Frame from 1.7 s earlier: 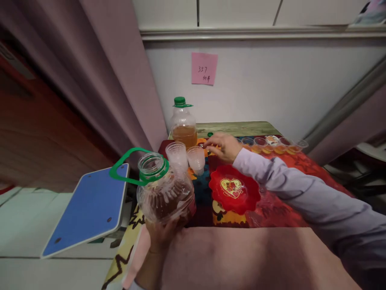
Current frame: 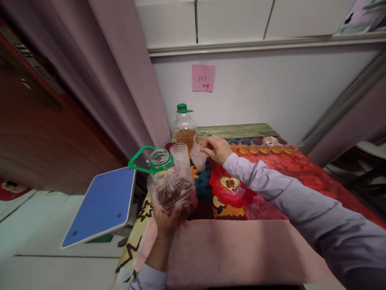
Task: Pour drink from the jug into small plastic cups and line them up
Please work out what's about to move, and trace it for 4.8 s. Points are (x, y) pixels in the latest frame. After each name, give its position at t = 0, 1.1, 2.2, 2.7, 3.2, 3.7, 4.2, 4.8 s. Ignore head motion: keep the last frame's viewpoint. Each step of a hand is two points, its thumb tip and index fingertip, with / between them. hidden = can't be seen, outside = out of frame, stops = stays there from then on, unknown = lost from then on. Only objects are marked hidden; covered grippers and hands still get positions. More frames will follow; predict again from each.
open plastic jug with green handle: (173, 186) (171, 183) (173, 186) (170, 186) (186, 183) (196, 186) (198, 186) (199, 187)
small clear plastic cup: (200, 145) (234, 179) stops
left hand: (180, 204)/(159, 186) (180, 203)/(162, 185) (184, 205)/(161, 184) (184, 202)/(162, 182) (195, 202)/(168, 183) (197, 205)/(175, 181) (198, 204)/(179, 179) (201, 204)/(181, 179)
right hand: (201, 150)/(203, 149) (243, 186)/(250, 173) (249, 188)/(254, 171) (188, 206)/(190, 180) (191, 217)/(191, 190) (203, 212)/(189, 197) unknown

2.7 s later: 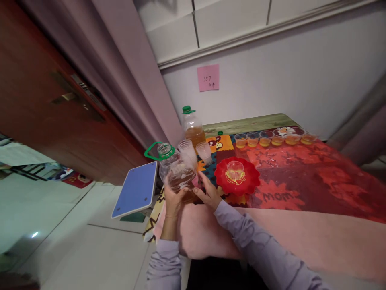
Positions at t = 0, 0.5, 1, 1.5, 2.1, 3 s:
open plastic jug with green handle: (179, 174) (190, 172) (198, 174) (201, 174) stops
left hand: (188, 186)/(173, 172) (196, 186)/(176, 172) (199, 190)/(181, 171) (200, 189)/(185, 169) stops
right hand: (192, 190)/(196, 170) (193, 198)/(196, 178) (200, 194)/(193, 183) unknown

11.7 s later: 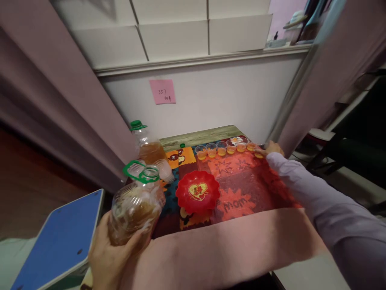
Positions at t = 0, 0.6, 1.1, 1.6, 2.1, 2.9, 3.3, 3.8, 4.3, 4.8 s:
open plastic jug with green handle: (136, 206) (143, 206) (143, 207) (145, 205) (153, 204) (155, 203) (155, 202) (156, 204) (165, 202) (167, 204)
small clear plastic cup: hidden hidden hidden (178, 158) (199, 185) (198, 184) (199, 187) stops
left hand: (139, 225)/(116, 210) (146, 227)/(117, 212) (146, 232)/(117, 213) (149, 229)/(121, 209) (157, 224)/(128, 205) (157, 222)/(131, 203) (157, 222)/(131, 203) (160, 223)/(134, 202) (165, 224)/(141, 200) (167, 223)/(144, 199)
right hand: (255, 150)/(268, 145) (170, 170)/(167, 168) (168, 170)/(167, 170) (180, 162)/(180, 162) (202, 189)/(201, 189) (195, 190)/(198, 173) (192, 191)/(198, 171) (166, 225)/(172, 199) (166, 229)/(162, 213) (172, 228)/(163, 219)

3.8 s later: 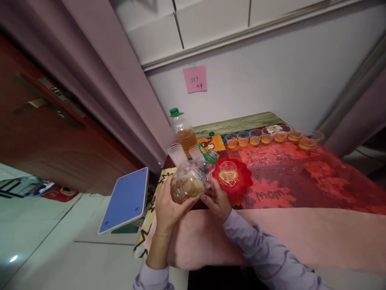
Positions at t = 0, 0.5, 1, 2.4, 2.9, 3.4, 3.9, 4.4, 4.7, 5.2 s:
open plastic jug with green handle: (191, 179) (198, 179) (200, 181) stops
left hand: (194, 195)/(173, 175) (198, 196)/(178, 173) (200, 196)/(181, 174) stops
right hand: (200, 196)/(203, 177) (200, 200)/(195, 188) (205, 200)/(195, 194) (207, 197)/(191, 195) (207, 196)/(191, 195) (207, 194)/(191, 194) stops

